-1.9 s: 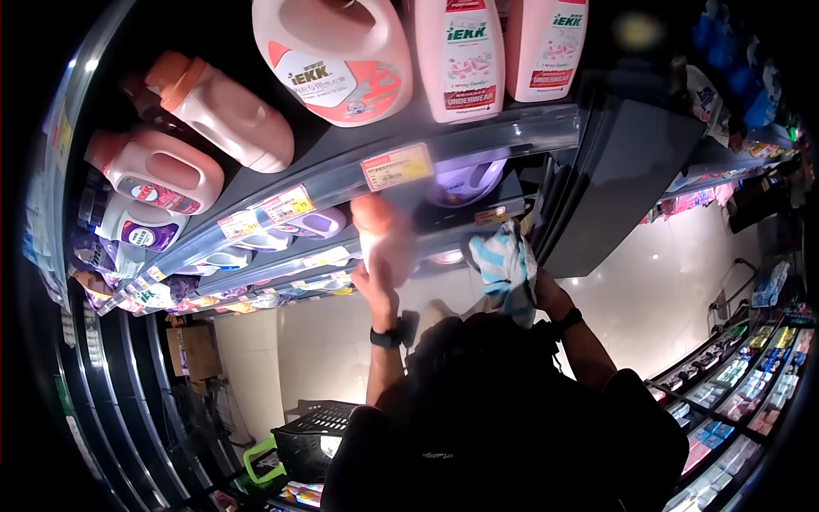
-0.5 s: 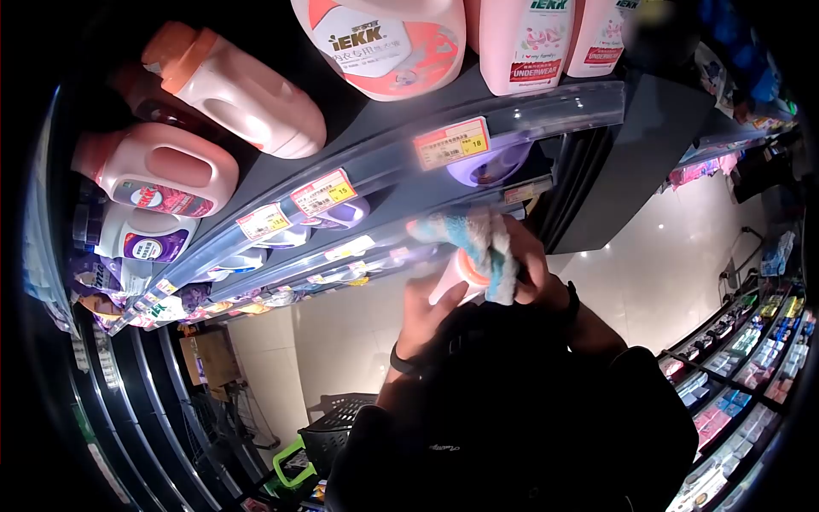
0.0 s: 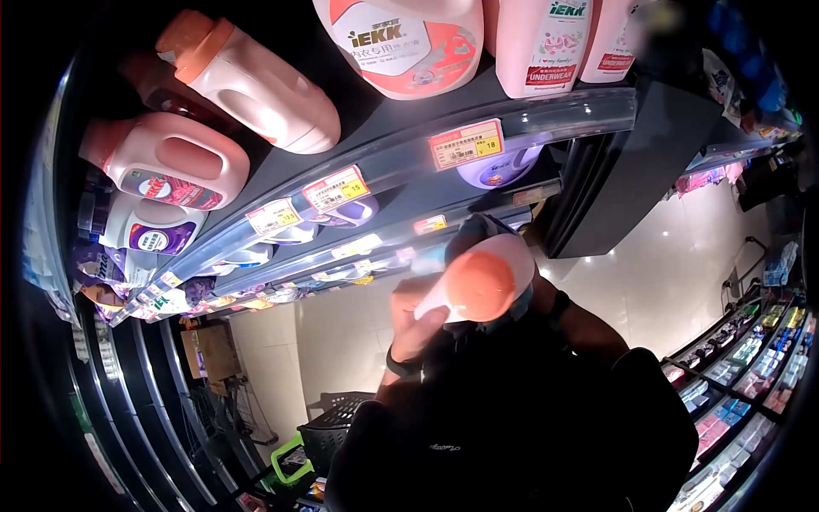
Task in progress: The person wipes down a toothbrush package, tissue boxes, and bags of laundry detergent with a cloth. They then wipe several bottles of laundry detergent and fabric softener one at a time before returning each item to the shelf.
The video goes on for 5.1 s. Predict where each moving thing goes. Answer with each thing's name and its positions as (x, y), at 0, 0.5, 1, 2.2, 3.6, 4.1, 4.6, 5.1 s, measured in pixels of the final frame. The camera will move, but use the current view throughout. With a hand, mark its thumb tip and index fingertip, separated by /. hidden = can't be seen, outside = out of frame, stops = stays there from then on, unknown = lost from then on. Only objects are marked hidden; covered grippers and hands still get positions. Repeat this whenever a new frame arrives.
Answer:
small pink detergent bottle with orange cap: (481, 282) (489, 265) (462, 254) (417, 194) (418, 181) stops
blue and white striped cloth: (471, 243) (504, 217) (499, 238) (547, 253) (618, 229) (635, 226) (634, 223) (582, 238)
purple detergent bottle: (500, 164) (500, 164) (500, 164) (500, 164) (500, 164) (500, 164) (510, 173) (540, 202)
left hand: (443, 311)/(456, 296) (471, 283)/(472, 277) (437, 259)/(449, 280) (425, 183)/(416, 176) (498, 191)/(491, 186) (548, 127)/(535, 119) (528, 144)/(521, 154) (564, 228)/(563, 249)
right hand: (498, 247)/(481, 236) (522, 238)/(502, 225) (502, 245)/(497, 224) (560, 270)/(585, 239) (632, 244)/(642, 216) (647, 232)/(651, 206) (633, 233)/(639, 203) (578, 256)/(575, 223)

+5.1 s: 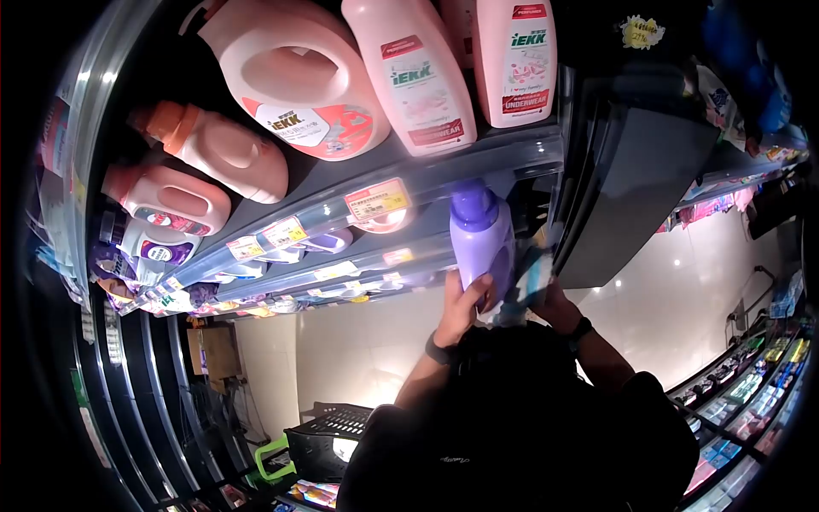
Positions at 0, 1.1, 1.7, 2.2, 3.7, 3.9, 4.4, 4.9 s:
blue and white striped cloth: (529, 279) (517, 285) (525, 297) (534, 252) (501, 208) (477, 214) (513, 206) (580, 248)
purple detergent bottle: (482, 243) (468, 283) (463, 291) (481, 285) (424, 308) (407, 317) (407, 308) (455, 258)
left hand: (486, 273)/(487, 292) (461, 336)/(457, 349) (442, 351)/(455, 341) (469, 344)/(470, 344) (420, 341)/(424, 347) (407, 350)/(410, 348) (405, 337)/(411, 352) (438, 254)/(447, 269)
right hand: (521, 297)/(522, 264) (520, 315)/(521, 273) (499, 290)/(505, 256) (509, 284)/(516, 254) (486, 215)/(486, 196) (444, 230)/(438, 215) (502, 214)/(502, 207) (614, 245)/(602, 230)

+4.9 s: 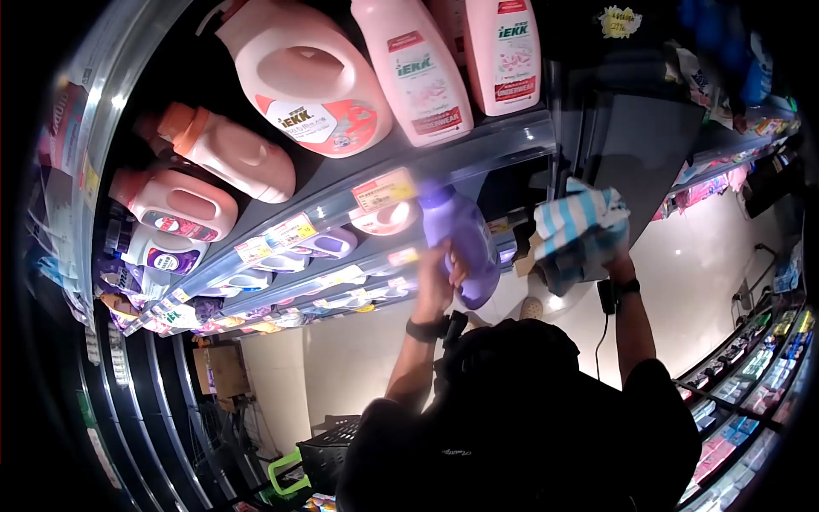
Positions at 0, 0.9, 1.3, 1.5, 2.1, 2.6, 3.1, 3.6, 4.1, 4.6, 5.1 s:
blue and white striped cloth: (580, 233) (618, 275) (620, 261) (615, 258) (598, 249) (582, 240) (583, 261) (587, 264) (592, 251) (566, 262) (570, 267)
purple detergent bottle: (461, 243) (456, 191) (448, 192) (450, 192) (457, 186) stops
pink IEKK pump bottle: (413, 65) (413, 65) (413, 65) (413, 65) (413, 65) (413, 65) (413, 65) (409, 52) (354, 164) (477, 275) (491, 239)
left hand: (444, 243)/(454, 258) (469, 167)/(468, 164) (496, 164)/(488, 149) (499, 167)/(490, 150) (499, 180)/(493, 173) (426, 168)/(414, 159) (471, 106)/(385, 83) (471, 103)/(397, 85) (476, 142)/(419, 113) (555, 280)/(528, 226) (540, 290)/(506, 229)
right hand: (613, 227)/(600, 214) (648, 267)/(635, 257) (648, 245)/(634, 235) unknown

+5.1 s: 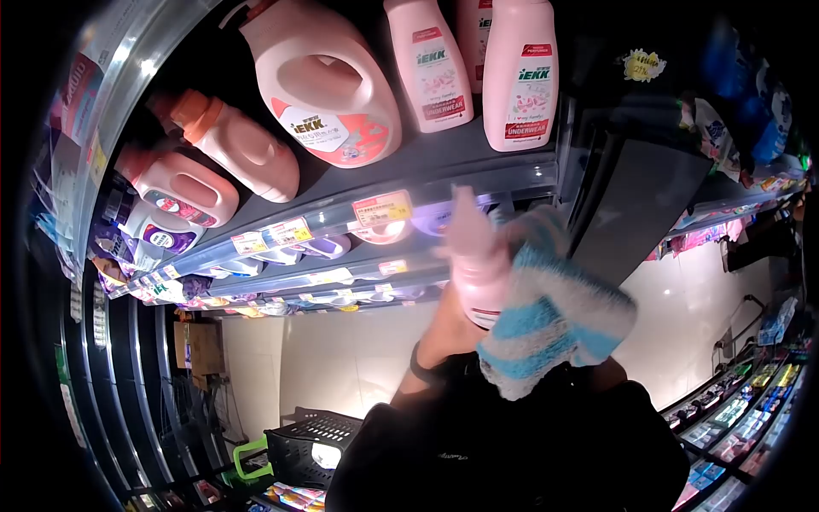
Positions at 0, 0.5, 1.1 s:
blue and white striped cloth: (550, 311) (539, 310) (533, 326)
pink IEKK pump bottle: (480, 273) (524, 303) (518, 276)
left hand: (520, 326)/(496, 263) (520, 368)/(525, 311) (514, 317)/(493, 261)
right hand: (524, 321)/(521, 293) (533, 315)/(528, 280) (503, 311)/(514, 264)

